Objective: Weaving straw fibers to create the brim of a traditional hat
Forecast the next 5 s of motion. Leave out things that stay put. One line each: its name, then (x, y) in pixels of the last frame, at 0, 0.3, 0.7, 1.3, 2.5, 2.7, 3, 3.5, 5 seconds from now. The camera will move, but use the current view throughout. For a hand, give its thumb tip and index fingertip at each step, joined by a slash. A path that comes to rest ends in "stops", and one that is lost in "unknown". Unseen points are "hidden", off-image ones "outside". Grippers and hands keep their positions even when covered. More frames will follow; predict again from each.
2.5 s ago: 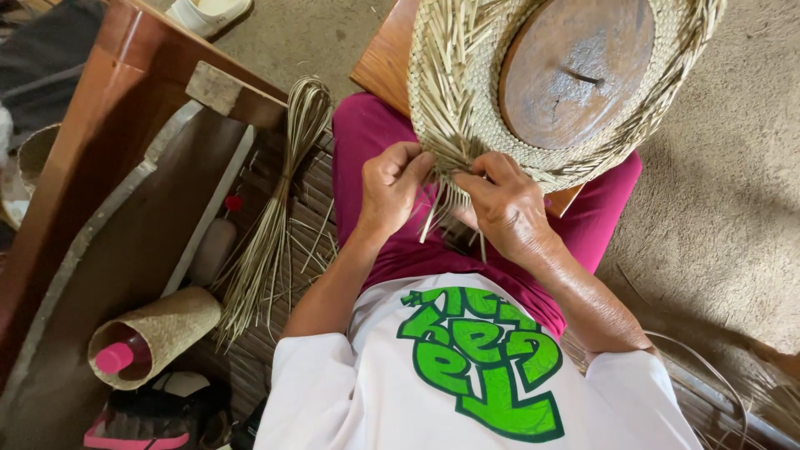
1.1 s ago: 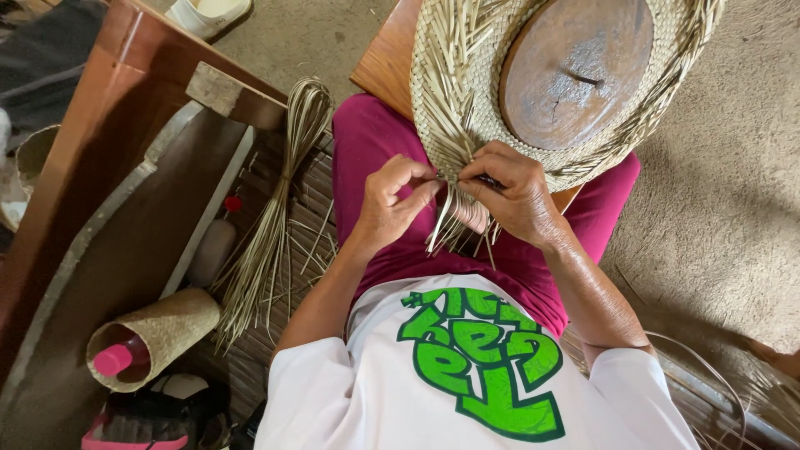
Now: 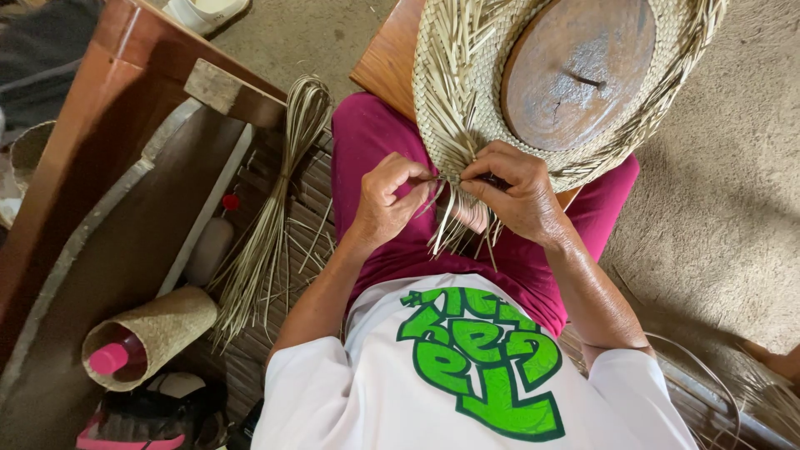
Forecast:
left hand: (435, 184)/(431, 178) (436, 185)/(430, 178) (445, 176)/(444, 157) (445, 177)/(440, 164) (445, 169)/(436, 159) (447, 170)/(438, 159) (434, 166)/(433, 170) (438, 186)/(443, 169) (437, 186)/(435, 181)

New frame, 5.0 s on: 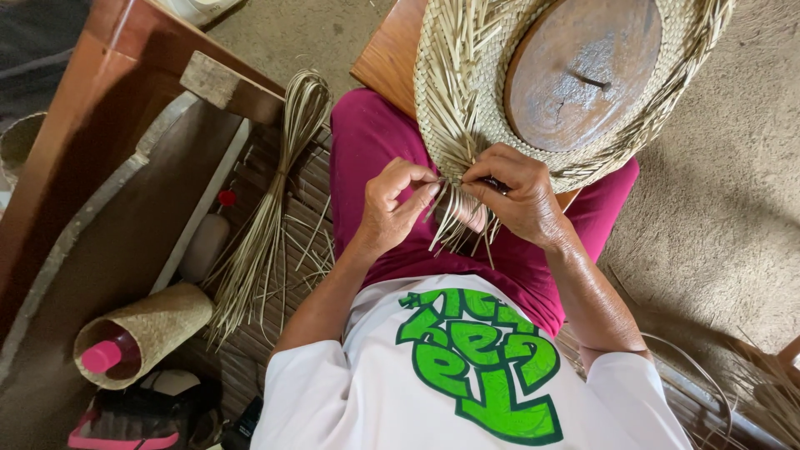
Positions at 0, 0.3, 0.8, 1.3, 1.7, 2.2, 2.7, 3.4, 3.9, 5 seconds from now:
woven straw hat on wooden form: (572, 75) (571, 74) (569, 74) (568, 77) (570, 75) (563, 76) (555, 78) (563, 75) stops
left hand: (438, 186)/(436, 181) (450, 176)/(448, 158) (439, 172)/(430, 153) (450, 171)/(446, 171) (449, 173)/(446, 166) (447, 168)/(443, 157) (443, 168)/(436, 160) (443, 170)/(436, 163) (453, 171)/(442, 162) (446, 182)/(445, 167)
right hand: (464, 186)/(465, 182) (464, 186)/(466, 181) (469, 182)/(461, 181) (514, 184)/(489, 177) (497, 202)/(482, 198) (493, 236)/(485, 226) (559, 160)/(565, 146) (483, 183)/(469, 182) (475, 184)/(466, 184) (465, 185)/(461, 185)

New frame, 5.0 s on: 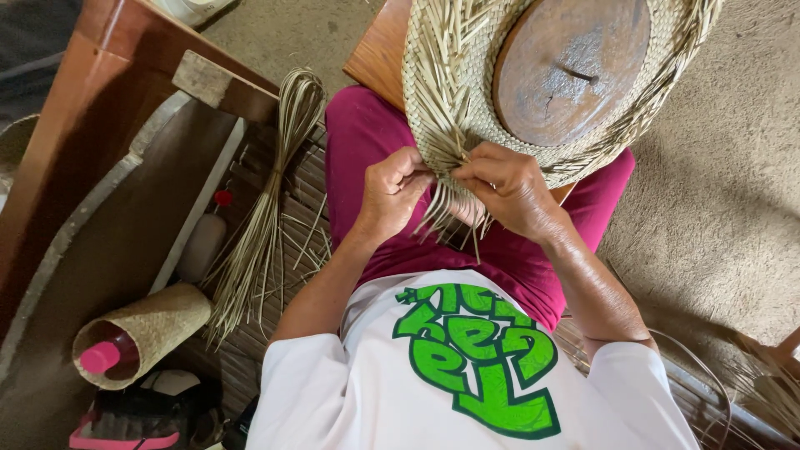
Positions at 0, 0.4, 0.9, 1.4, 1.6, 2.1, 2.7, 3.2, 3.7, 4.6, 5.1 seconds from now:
left hand: (440, 178)/(440, 163) (422, 167)/(420, 151) (442, 202)/(439, 200) (442, 182)/(432, 177) (447, 182)/(433, 168) (445, 183)/(437, 173) (445, 171)/(433, 169) (447, 175)/(434, 179) (441, 166)/(432, 170) (439, 167)/(427, 160) (437, 168)/(426, 160)
right hand: (459, 181)/(455, 181) (454, 183)/(453, 180) (455, 183)/(456, 179) (457, 184)/(457, 180) (459, 186)/(462, 183) (462, 179)/(453, 180) (468, 176)/(446, 175) (465, 179)/(451, 175) (520, 177)/(501, 168) (475, 179)/(456, 180) (474, 181)/(459, 183)

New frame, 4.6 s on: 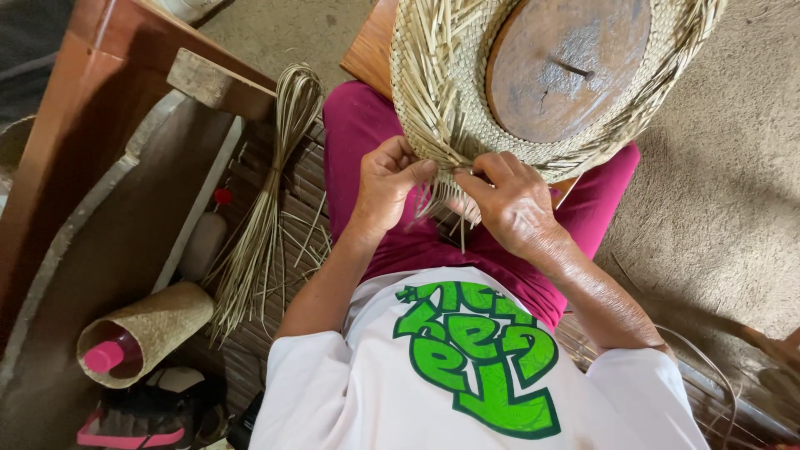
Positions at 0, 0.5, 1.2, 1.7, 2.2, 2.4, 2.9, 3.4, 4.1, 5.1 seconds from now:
left hand: (440, 164)/(427, 158) (438, 166)/(426, 158) (442, 170)/(432, 153) (422, 165)/(424, 162) (437, 182)/(437, 168) (441, 191)/(432, 173) (428, 182)/(425, 160) (425, 170)/(418, 151) (427, 168)/(425, 158) (422, 173)/(427, 168)
right hand: (476, 177)/(457, 178) (475, 179)/(459, 181) (466, 182)/(455, 180) (447, 187)/(450, 181) (454, 186)/(452, 182) (451, 180)/(453, 163) (568, 72)/(570, 52) (571, 93)/(557, 71) (551, 127)/(551, 119) (453, 172)/(447, 159)

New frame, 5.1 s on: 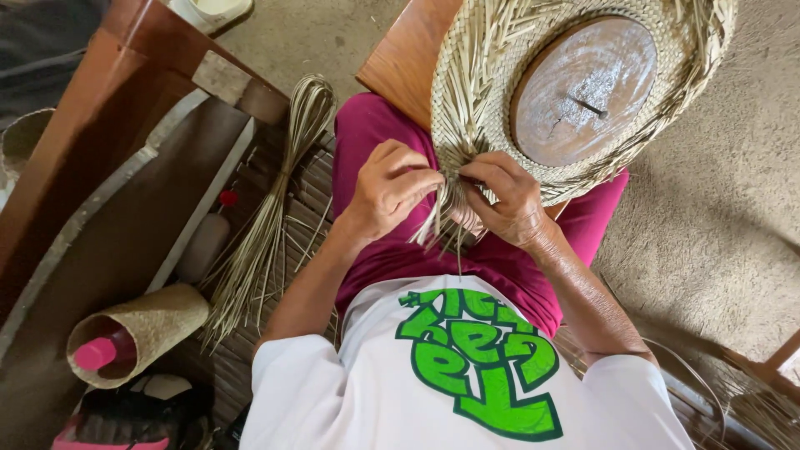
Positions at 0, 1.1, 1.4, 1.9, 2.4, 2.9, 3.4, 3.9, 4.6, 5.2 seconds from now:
left hand: (437, 179)/(442, 174) (450, 175)/(449, 159) (438, 169)/(433, 162) (444, 166)/(438, 170) (441, 163)/(439, 154) (442, 161)/(434, 153) (446, 162)/(438, 153) (436, 168)/(436, 161) (440, 186)/(443, 180) (440, 188)/(435, 178)
right hand: (464, 180)/(460, 167) (461, 182)/(460, 174) (469, 180)/(458, 174) (492, 179)/(469, 172) (480, 193)/(465, 189) (480, 185)/(461, 180) (470, 188)/(453, 182) (459, 186)/(453, 185) stops

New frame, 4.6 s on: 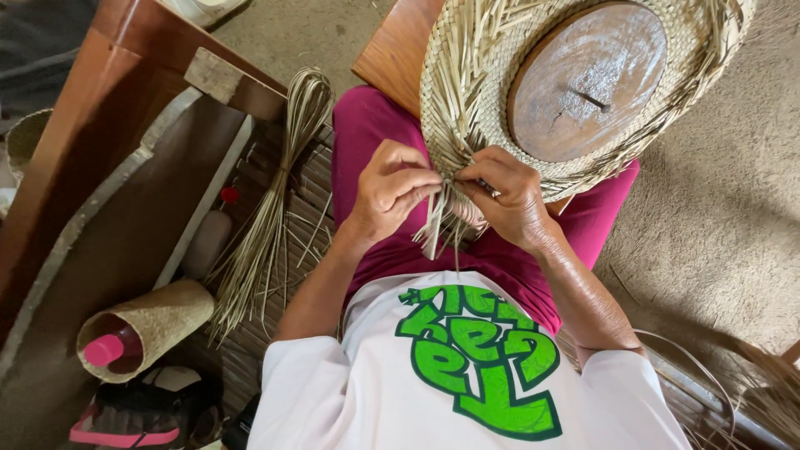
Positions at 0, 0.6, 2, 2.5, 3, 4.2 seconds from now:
left hand: (439, 183)/(441, 177) (439, 185)/(433, 175) (442, 171)/(439, 165) (447, 168)/(442, 168) (439, 169)/(434, 159) (437, 182)/(444, 161)
right hand: (456, 185)/(457, 177) (457, 186)/(457, 179) (499, 184)/(471, 177) (485, 194)/(471, 188) (478, 182)/(461, 180) (463, 184)/(453, 185)

